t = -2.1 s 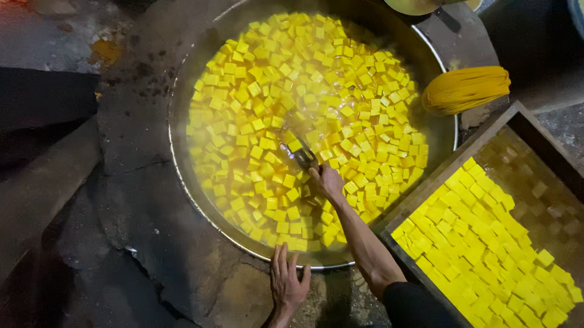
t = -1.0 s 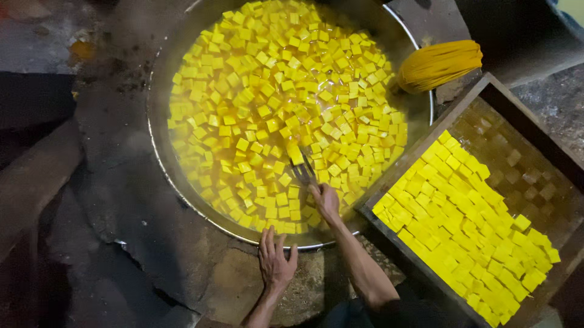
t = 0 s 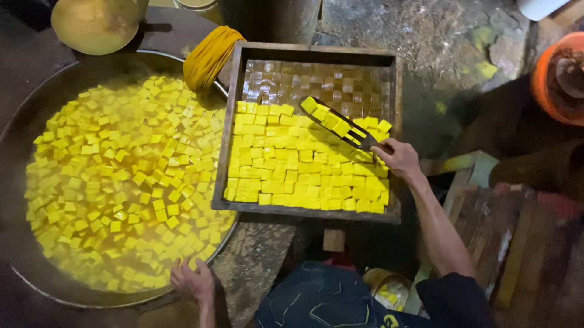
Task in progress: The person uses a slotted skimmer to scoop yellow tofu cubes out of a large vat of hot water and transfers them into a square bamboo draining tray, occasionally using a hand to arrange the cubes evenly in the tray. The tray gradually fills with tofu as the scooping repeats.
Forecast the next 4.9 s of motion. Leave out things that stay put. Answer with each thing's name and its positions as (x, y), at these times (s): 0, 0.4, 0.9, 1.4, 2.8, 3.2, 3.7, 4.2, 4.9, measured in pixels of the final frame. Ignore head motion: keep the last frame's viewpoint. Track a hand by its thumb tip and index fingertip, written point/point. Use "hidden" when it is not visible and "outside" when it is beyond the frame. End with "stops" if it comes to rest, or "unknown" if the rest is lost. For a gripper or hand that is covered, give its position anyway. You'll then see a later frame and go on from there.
black slotted skimmer: (341, 127) (330, 105) (391, 111) (451, 182) (196, 205) (218, 202) (191, 212) (174, 213) (198, 206)
scoopful of yellow tofu cubes: (328, 118) (315, 111) (324, 113) (324, 113) hidden hidden hidden hidden hidden
scoopful of yellow tofu cubes: hidden hidden hidden hidden hidden hidden hidden (166, 210) (199, 204)
left hand: (198, 259)/(189, 257) (234, 207)/(226, 203) (295, 103)/(298, 89) (306, 105)/(310, 97) (186, 256)/(172, 253) (211, 257)/(196, 257) (215, 259)/(201, 257) (210, 260)/(196, 258) (214, 263)/(201, 259)
right hand: (374, 150)/(380, 146) (362, 122)/(370, 118) (415, 149)/(420, 144) (457, 218)/(457, 221) (236, 210)/(243, 205) (243, 210)/(256, 202) (205, 216)/(213, 206) (203, 223)/(211, 214) (215, 217)/(228, 219)

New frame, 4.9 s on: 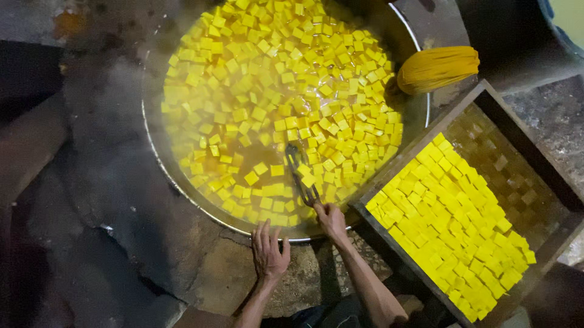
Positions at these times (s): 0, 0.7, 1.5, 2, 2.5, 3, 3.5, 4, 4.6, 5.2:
black slotted skimmer: (303, 177) (355, 132) (534, 245) (532, 281) outside outside outside (508, 295) (319, 178) (310, 190)
scoopful of yellow tofu cubes: (306, 176) (354, 119) (501, 230) (506, 222) (489, 216) (491, 223) (485, 220) hidden hidden hidden
left hand: (286, 239)/(277, 226) (265, 236)/(256, 229) (352, 207)/(349, 198) (494, 211)/(507, 197) (492, 229)/(522, 216) (493, 217)/(514, 205) (489, 213)/(493, 204) (412, 239)/(406, 232) (281, 222)/(259, 209) (293, 242)/(274, 225)
right hand: (313, 201)/(317, 208) (369, 188)/(364, 186) (543, 280)/(552, 283) (523, 326)/(519, 325) outside outside outside outside (347, 215)/(347, 221) (318, 213)/(324, 210)

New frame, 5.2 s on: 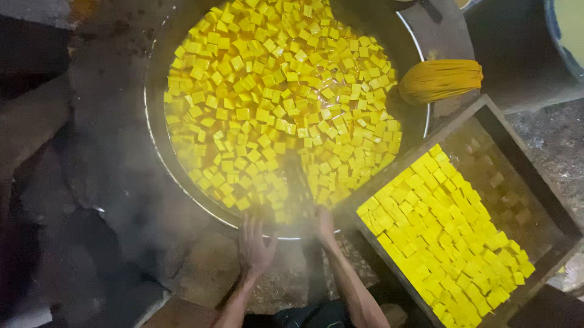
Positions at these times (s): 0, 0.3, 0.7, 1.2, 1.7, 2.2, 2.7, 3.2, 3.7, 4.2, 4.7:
black slotted skimmer: (299, 185) (291, 153) (293, 142) (296, 146) (296, 161) (292, 163) (337, 135) (446, 173) (450, 177) (462, 188) (313, 174)
scoopful of yellow tofu cubes: hidden hidden hidden hidden (293, 150) (282, 151) (337, 113) (456, 163) (448, 166) stops
left hand: (276, 233)/(259, 214) (277, 237)/(262, 221) (276, 237)/(261, 224) (274, 239)/(263, 226) (273, 237)/(261, 225) (269, 237)/(259, 223) (245, 229)/(236, 216) (289, 195)/(286, 185) (412, 144)/(426, 134) (397, 170)/(417, 165) (231, 199)/(216, 180)
right hand: (304, 207)/(311, 206) (289, 169)/(290, 177) (293, 154)/(295, 162) (300, 162)/(304, 167) (306, 201)/(310, 201) (300, 193)/(307, 190) (352, 190)/(349, 186) (458, 214)/(462, 214) (462, 215)/(471, 217) (463, 233)/(473, 234) (337, 220)/(335, 219)

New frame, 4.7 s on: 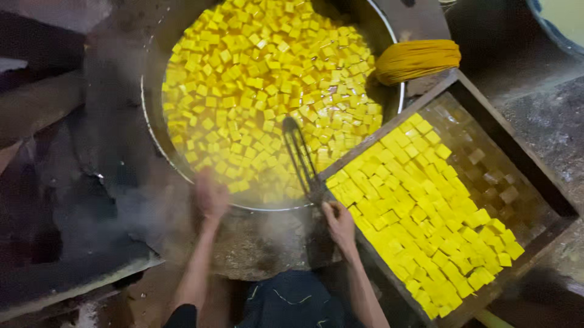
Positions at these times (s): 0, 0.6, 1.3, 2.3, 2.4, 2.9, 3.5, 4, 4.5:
black slotted skimmer: (303, 161) (280, 144) (264, 138) (288, 104) (325, 120) (475, 187) (516, 229) (491, 327) (407, 182)
scoopful of yellow tofu cubes: hidden hidden (257, 117) (285, 90) (323, 107) (470, 172) (455, 184) (446, 171) hidden
left hand: (223, 182)/(209, 163) (271, 218)/(260, 199) (270, 219)/(261, 200) (253, 217)/(242, 202) (250, 213)/(239, 199) (290, 191)/(285, 179) (462, 175)/(475, 156) (469, 192)/(473, 176) (249, 160)/(226, 154)
right hand: (325, 205)/(325, 206) (278, 159)/(287, 166) (280, 164)/(287, 167) (304, 155)/(305, 157) (338, 175)/(338, 175) (483, 230)/(490, 230) (501, 281)/(506, 283) outside (399, 237)/(399, 237)

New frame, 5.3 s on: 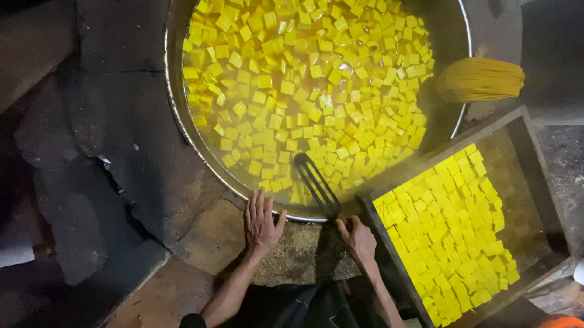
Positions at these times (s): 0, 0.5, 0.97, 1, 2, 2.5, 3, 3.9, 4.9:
black slotted skimmer: (318, 186) (296, 159) (269, 126) (269, 122) (305, 111) (448, 209) (498, 253) (437, 324) (527, 260)
scoopful of yellow tofu cubes: hidden hidden (254, 94) (255, 92) (311, 103) (454, 201) (495, 236) (465, 219) hidden
left hand: (284, 212)/(269, 195) (284, 210)/(270, 193) (280, 210)/(267, 192) (280, 210)/(267, 193) (266, 210)/(253, 194) (251, 198)/(246, 184) (353, 192)/(356, 183) (481, 241)/(492, 232) (279, 190)/(279, 180)
right hand: (338, 222)/(348, 224) (305, 176)/(315, 177) (281, 153)/(287, 151) (283, 155)/(288, 152) (302, 159)/(301, 158) (439, 259)/(438, 256) (504, 286)/(509, 290) outside (513, 301)/(522, 302)

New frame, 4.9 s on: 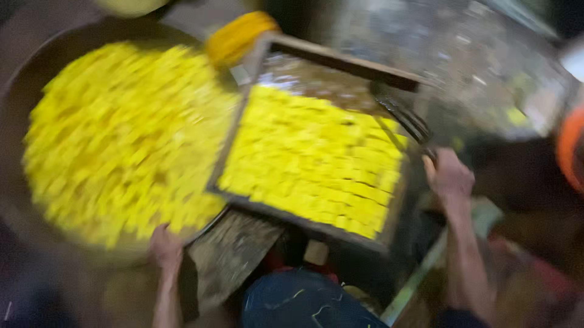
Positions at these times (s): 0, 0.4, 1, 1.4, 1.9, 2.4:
black slotted skimmer: (402, 118) (185, 187) (164, 171) (310, 148) (438, 173) (370, 227)
yellow tofu cube: hidden hidden (141, 150) (296, 108) (416, 136) (411, 140)
left hand: (170, 226)/(167, 219) (180, 234)/(168, 227) (193, 244)/(182, 236) (185, 241)/(179, 243) (290, 188)/(287, 181) (400, 135)/(410, 125)
right hand: (424, 158)/(434, 153) (220, 207)/(229, 208) (188, 194)/(195, 194) (324, 199)/(329, 196) (427, 222)/(439, 215) (384, 281)/(385, 274)

